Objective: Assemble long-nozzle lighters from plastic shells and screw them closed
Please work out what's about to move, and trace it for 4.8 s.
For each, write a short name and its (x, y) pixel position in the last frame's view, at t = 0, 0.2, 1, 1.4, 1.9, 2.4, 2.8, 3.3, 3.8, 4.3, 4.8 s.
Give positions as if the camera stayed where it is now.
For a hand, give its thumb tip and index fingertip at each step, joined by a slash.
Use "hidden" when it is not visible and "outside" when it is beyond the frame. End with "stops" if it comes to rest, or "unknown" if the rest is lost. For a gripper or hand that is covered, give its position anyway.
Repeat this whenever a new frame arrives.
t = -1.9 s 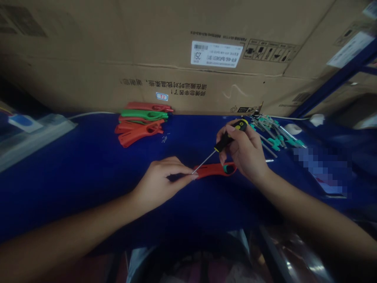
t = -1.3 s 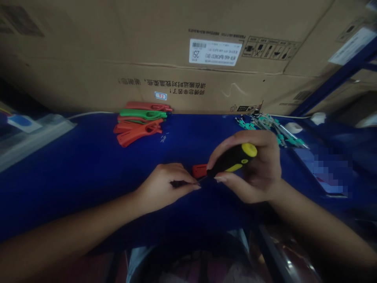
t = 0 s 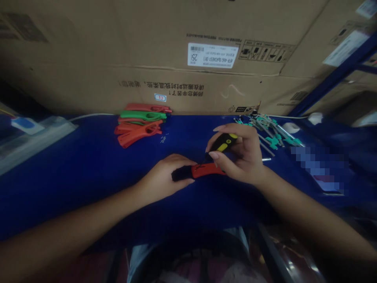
black and yellow screwdriver: (219, 145) (218, 147) (216, 141) (215, 138) (220, 140) (213, 138) (211, 134) (220, 146) (216, 135) (216, 144) (215, 140)
red long-nozzle lighter: (209, 169) (209, 169) (216, 161) stops
left hand: (193, 180)/(198, 165) (193, 179)/(199, 166) (205, 175)/(208, 162) stops
right hand: (211, 158)/(219, 132) (210, 159)/(216, 133) (217, 139)/(205, 121) (217, 142)/(205, 116) (211, 147)/(207, 125) (218, 139)/(203, 120) (213, 139)/(203, 119) (216, 145)/(209, 136) (216, 138)/(207, 112) (215, 147)/(204, 132) (218, 141)/(206, 125)

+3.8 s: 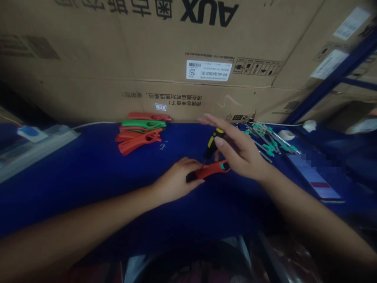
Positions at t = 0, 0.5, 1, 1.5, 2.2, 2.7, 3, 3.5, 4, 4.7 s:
black and yellow screwdriver: (213, 144) (212, 152) (212, 148) (214, 150) (219, 151) (212, 149) (214, 152) (210, 149) (217, 148) (212, 149)
right hand: (213, 146)/(204, 122) (212, 155)/(201, 141) (215, 149)/(203, 134) (211, 153)/(202, 138) (210, 156)/(204, 141) (218, 149)/(200, 134) (213, 155)/(202, 138) (215, 151)/(200, 133) (209, 155)/(204, 136) (210, 156)/(199, 139)

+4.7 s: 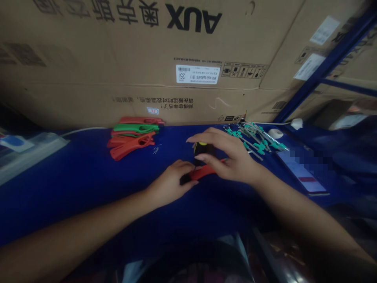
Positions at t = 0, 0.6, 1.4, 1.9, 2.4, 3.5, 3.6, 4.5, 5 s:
black and yellow screwdriver: (201, 151) (199, 152) (202, 151) (203, 155) (222, 134) (242, 145) (243, 143) (241, 142) (246, 143)
red long-nozzle lighter: (206, 171) (206, 170) (205, 169) (206, 170) (206, 168) (184, 130) (183, 131) (183, 135) (184, 129)
left hand: (197, 181)/(200, 173) (197, 181)/(201, 172) (197, 181)/(201, 170) (197, 181)/(198, 173) (191, 177)/(198, 165) (179, 133)/(178, 128) (178, 134)/(177, 129) (172, 138)/(173, 136) (178, 133)/(178, 130)
right hand: (200, 158)/(189, 141) (201, 156)/(190, 139) (205, 151)/(189, 139) (206, 157)/(189, 147) (220, 131)/(214, 117) (245, 153)/(236, 145) (244, 150)/(236, 140) (236, 146)/(237, 141) (248, 152)/(242, 144)

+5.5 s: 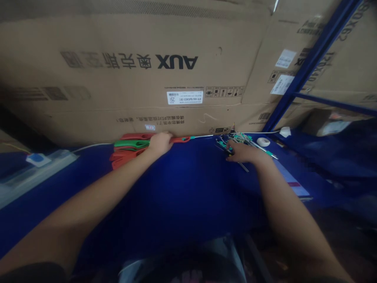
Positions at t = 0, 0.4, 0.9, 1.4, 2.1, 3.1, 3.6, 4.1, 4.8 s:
black and yellow screwdriver: (230, 151) (233, 146) hidden hidden hidden (244, 150) stops
red plastic shell half: (121, 161) (121, 161) (135, 154) (134, 156) (135, 154) (175, 170) (178, 169) (177, 173) (175, 170)
red plastic shell half: (121, 165) (121, 165) (136, 157) (136, 158) (137, 157) (175, 175) (176, 174) (173, 181) (173, 181)
left hand: (172, 142)/(173, 140) (171, 147)/(172, 143) (135, 156)/(136, 154) (134, 161)/(135, 156) (137, 157)/(136, 152) (170, 182)/(173, 170) (169, 178)/(172, 172) (171, 186)/(176, 177) (167, 180)/(169, 177)
right hand: (228, 160)/(227, 150) (230, 152)/(231, 150) unknown

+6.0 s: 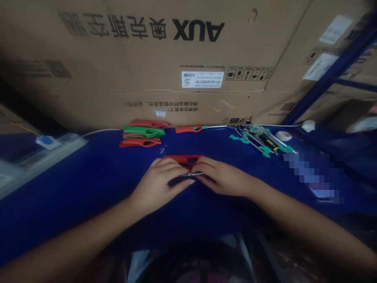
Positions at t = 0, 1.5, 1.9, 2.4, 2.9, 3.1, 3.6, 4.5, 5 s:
metal nozzle tube with wires: (196, 174) (206, 164) (208, 163) (208, 169) (199, 169) (199, 169) stops
left hand: (191, 181)/(190, 175) (182, 167)/(184, 163) (180, 169)/(182, 163) (183, 169)/(182, 165) (183, 168)/(183, 157) (183, 167)/(184, 158) (180, 163)/(182, 155) (184, 168)/(185, 158) (186, 170)/(185, 159)
right hand: (200, 179)/(191, 176) (213, 167)/(213, 166) (215, 166)/(215, 166) (214, 173)/(213, 173) (207, 175)/(206, 174) (205, 175)/(204, 174) (205, 174)/(203, 173) (204, 175)/(193, 168) (202, 174)/(190, 170)

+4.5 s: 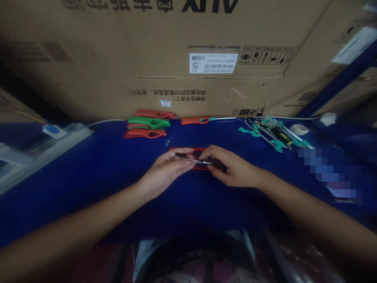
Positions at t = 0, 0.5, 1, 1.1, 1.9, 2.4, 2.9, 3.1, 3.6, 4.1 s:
metal nozzle tube with wires: (205, 163) (204, 163) (201, 164) (201, 164) (205, 164) (213, 168) (215, 169) (217, 171) (215, 168) (214, 167)
left hand: (191, 161)/(191, 151) (193, 163)/(192, 152) (196, 167)/(195, 157) (196, 168)/(195, 157) (187, 158)/(190, 156) (186, 159)/(188, 157) (187, 163)/(189, 159) (188, 166)/(192, 162) (189, 164)/(193, 162) (188, 161)/(191, 159)
right hand: (212, 169)/(201, 161) (210, 168)/(197, 163) (207, 168)/(202, 166) (208, 168)/(203, 167) (211, 169)/(205, 170) (218, 173)/(214, 168) (223, 173)/(219, 172) (224, 174)/(221, 173) (221, 168)/(217, 172) (218, 165)/(223, 174)

